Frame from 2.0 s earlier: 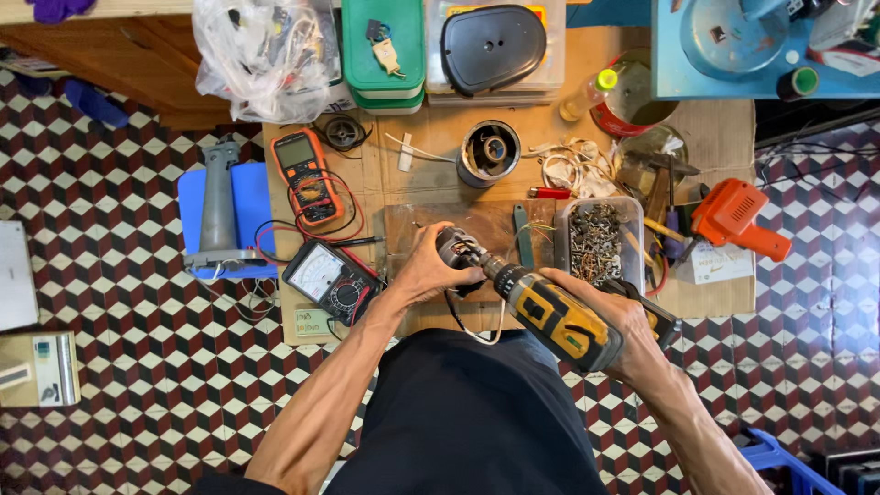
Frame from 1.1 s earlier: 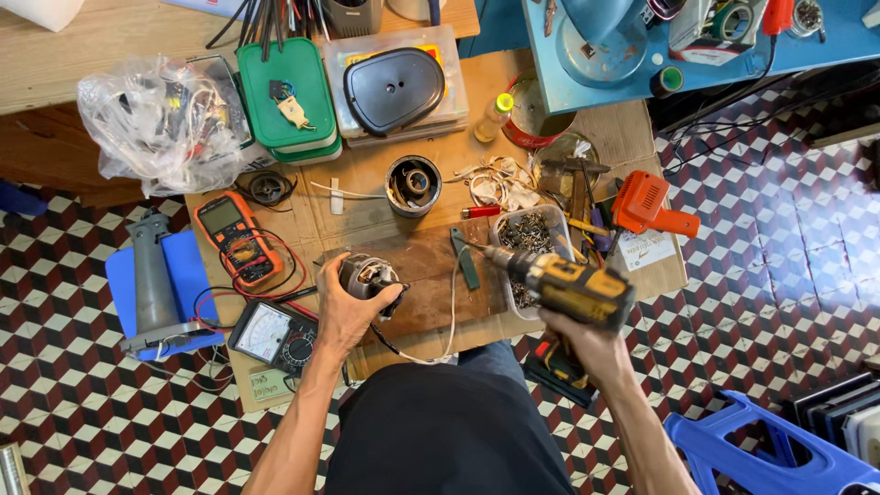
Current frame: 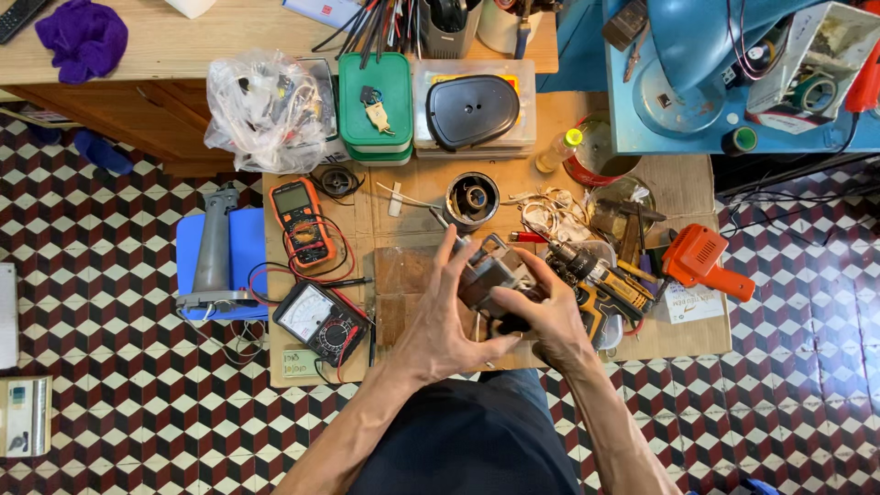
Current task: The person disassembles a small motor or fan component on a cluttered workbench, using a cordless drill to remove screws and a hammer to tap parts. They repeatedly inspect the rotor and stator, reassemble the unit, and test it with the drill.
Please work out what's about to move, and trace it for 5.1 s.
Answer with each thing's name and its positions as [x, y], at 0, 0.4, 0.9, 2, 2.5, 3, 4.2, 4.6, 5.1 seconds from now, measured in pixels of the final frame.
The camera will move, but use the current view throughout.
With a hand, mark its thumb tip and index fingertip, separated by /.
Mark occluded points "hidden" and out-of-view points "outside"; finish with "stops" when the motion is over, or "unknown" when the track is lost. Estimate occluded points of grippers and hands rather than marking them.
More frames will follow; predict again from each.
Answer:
electric fan motor: [495, 279] [512, 287] [495, 290] [444, 262] [481, 274] [446, 295] [441, 269] [401, 280] [198, 266]
hammer with wooden handle: [633, 231] [633, 231] [633, 231] [633, 231] [633, 231] [633, 231] [672, 215] [552, 284] [442, 280]
left hand: [515, 350]/[472, 240] [444, 237]/[447, 206] [445, 228]/[456, 228] [414, 258]/[455, 252] [456, 273]/[474, 260] [441, 280]/[442, 275] [453, 294]/[420, 238] [417, 305]/[377, 249] [260, 286]/[195, 246]
right hand: [500, 295]/[513, 252] [532, 303]/[535, 258] [514, 317]/[522, 263] [610, 306]/[612, 289] [534, 309]/[532, 280] [613, 286]/[595, 278] [655, 215]/[672, 219] [541, 288]/[543, 276] [435, 305]/[451, 287]

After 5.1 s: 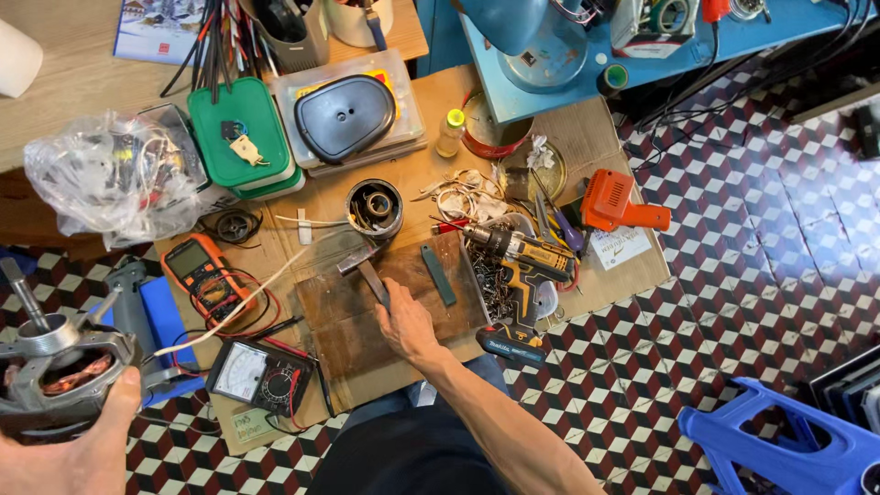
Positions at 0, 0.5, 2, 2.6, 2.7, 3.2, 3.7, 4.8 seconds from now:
electric fan motor: [62, 378] [358, 329] [439, 329] [429, 330] [428, 329] [421, 338] [403, 341] [385, 349]
hammer with wooden handle: [374, 283] [394, 282] stops
left hand: [146, 373]/[54, 357] [385, 348]/[326, 296] [472, 335]/[400, 314] [461, 336]/[389, 313] [459, 335]/[388, 311] [451, 346]/[383, 319] [433, 348]/[366, 324] [409, 376]/[355, 312]
right hand: [375, 310]/[385, 287] [588, 314]/[585, 311] [535, 303]/[526, 280] [528, 286]/[522, 274] [546, 279]/[549, 266] [540, 281]/[548, 273] [556, 254]/[559, 233] [414, 283]/[406, 286]

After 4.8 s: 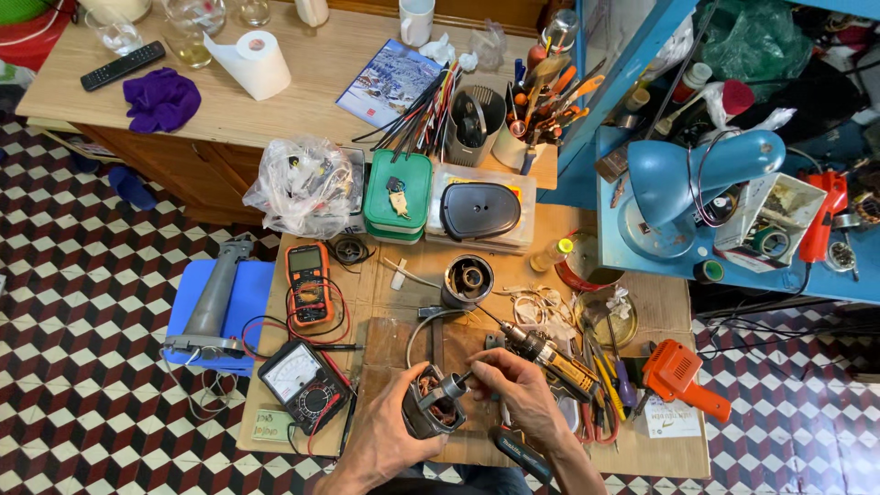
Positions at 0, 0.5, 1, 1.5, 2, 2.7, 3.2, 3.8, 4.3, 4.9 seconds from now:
electric fan motor: [433, 404] [432, 384] [408, 373] [423, 357] [421, 369] [410, 384] [408, 386] [377, 410] [363, 411] [403, 411]
blue-handled pliers: [529, 155] [529, 155] [543, 161] [558, 163] [526, 384] [502, 370] [525, 389] [490, 353] [517, 349] [471, 381]
left hand: [442, 438]/[423, 361] [439, 417]/[426, 347] [426, 353]/[409, 318] [440, 376]/[402, 340] [437, 395]/[408, 345] [420, 418]/[415, 353] [402, 392]/[413, 354] [365, 394]/[441, 395] [338, 369]/[415, 390] [408, 457]/[406, 363]
right hand: [480, 364]/[469, 364] [473, 344]/[469, 354] [533, 164]/[553, 161] [546, 175]/[558, 167] [514, 397]/[542, 381] [493, 379]/[524, 345] [531, 395]/[504, 383] [472, 369]/[509, 322] [486, 372]/[520, 338] [485, 369]/[473, 352]

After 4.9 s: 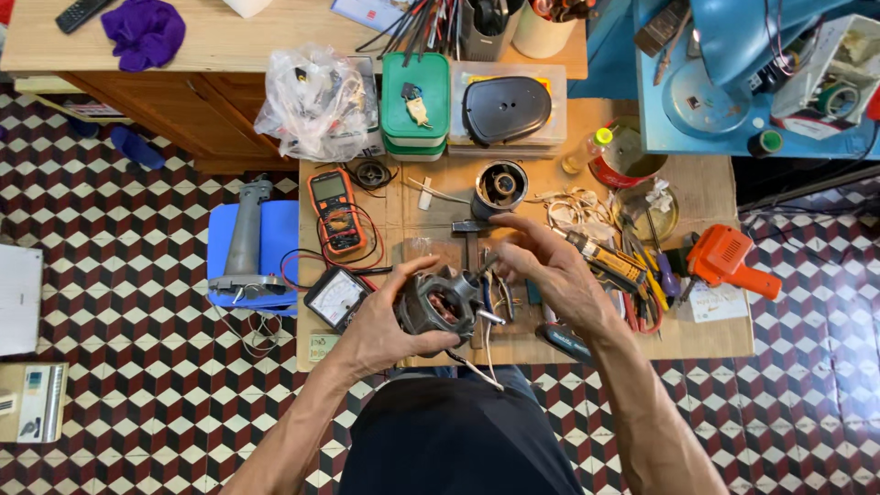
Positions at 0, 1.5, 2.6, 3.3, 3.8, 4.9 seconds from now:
electric fan motor: [439, 308] [479, 290] [605, 187] [586, 150] [579, 152] [591, 154]
left hand: [451, 348]/[434, 263] [476, 330]/[478, 242] [545, 177]/[595, 175] [547, 138]/[576, 145] [544, 140]/[572, 145] [556, 139]/[583, 152]
right hand: [517, 256]/[501, 244] [541, 301]/[534, 297] [651, 191]/[651, 186] [594, 180]/[636, 119] [580, 169]/[613, 119] [591, 180]/[636, 122]

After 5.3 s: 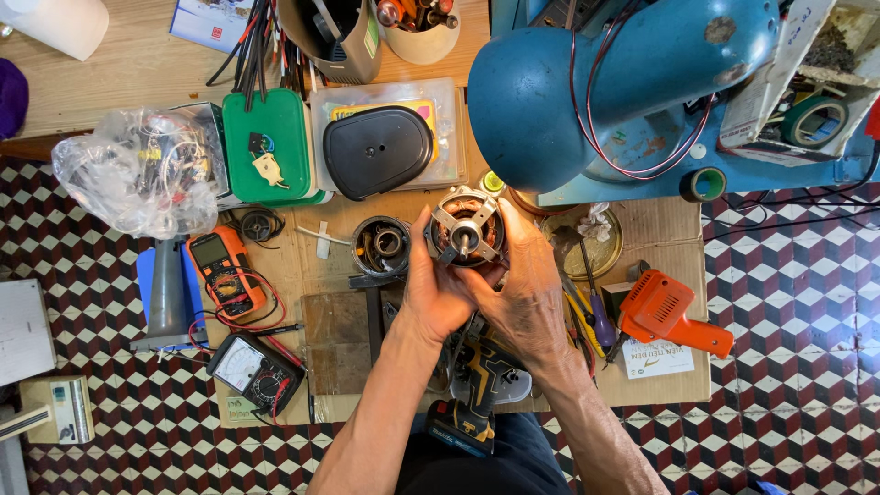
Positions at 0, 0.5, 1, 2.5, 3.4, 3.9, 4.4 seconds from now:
electric fan motor: [466, 231] [486, 239] [487, 239] [492, 244] [496, 259] [468, 275] [440, 286]
left hand: [420, 209]/[476, 207] [439, 212]/[493, 212] [436, 214]/[495, 215] [437, 214]/[502, 217] [437, 228]/[502, 228] [417, 272]/[462, 252] [380, 304]/[414, 274]
right hand: [460, 273]/[505, 203] [478, 281]/[531, 214] [478, 280]/[533, 214] [478, 285]/[537, 224] [478, 302]/[545, 233] [452, 324]/[506, 241] [451, 329]/[474, 248]

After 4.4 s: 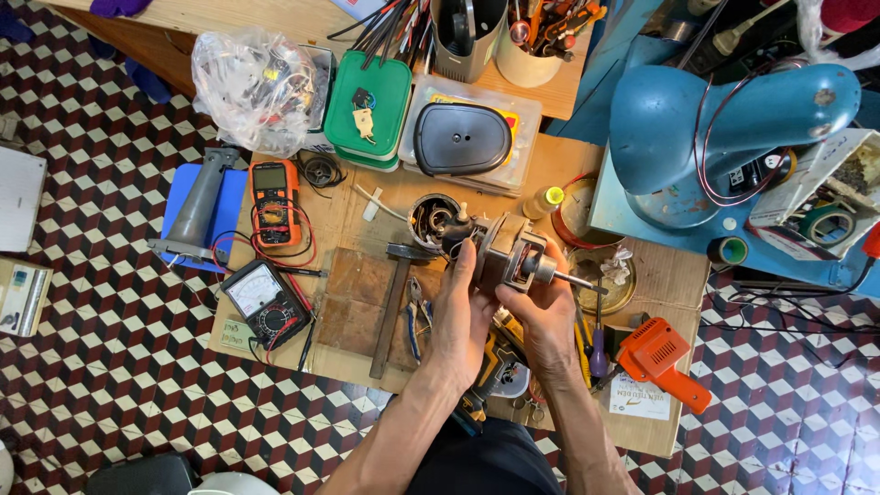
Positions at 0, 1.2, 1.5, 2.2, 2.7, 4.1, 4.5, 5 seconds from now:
electric fan motor: [506, 256] [420, 346] [350, 380] [195, 296] [109, 316] [247, 310] [332, 290] [377, 274]
round tin can with metal parts inside: [433, 220] [433, 220] [433, 220] [433, 220] [439, 234] [366, 214] stops
small thin pin: hidden hidden hidden hidden hidden [438, 204] [431, 221] [420, 249]
left hand: [459, 248]/[483, 241] [402, 286]/[454, 310] [317, 338]/[367, 350] [132, 282]/[212, 257] [30, 298]/[125, 271] [184, 285]/[263, 275] [288, 262]/[334, 265] [339, 247]/[373, 253]
right hand: [505, 294]/[538, 238] [462, 304]/[433, 307] [363, 336]/[376, 353] [529, 432]/[526, 418] [422, 259]/[473, 227] [398, 221]/[418, 200] [458, 217]/[462, 200] [434, 266]/[439, 269]

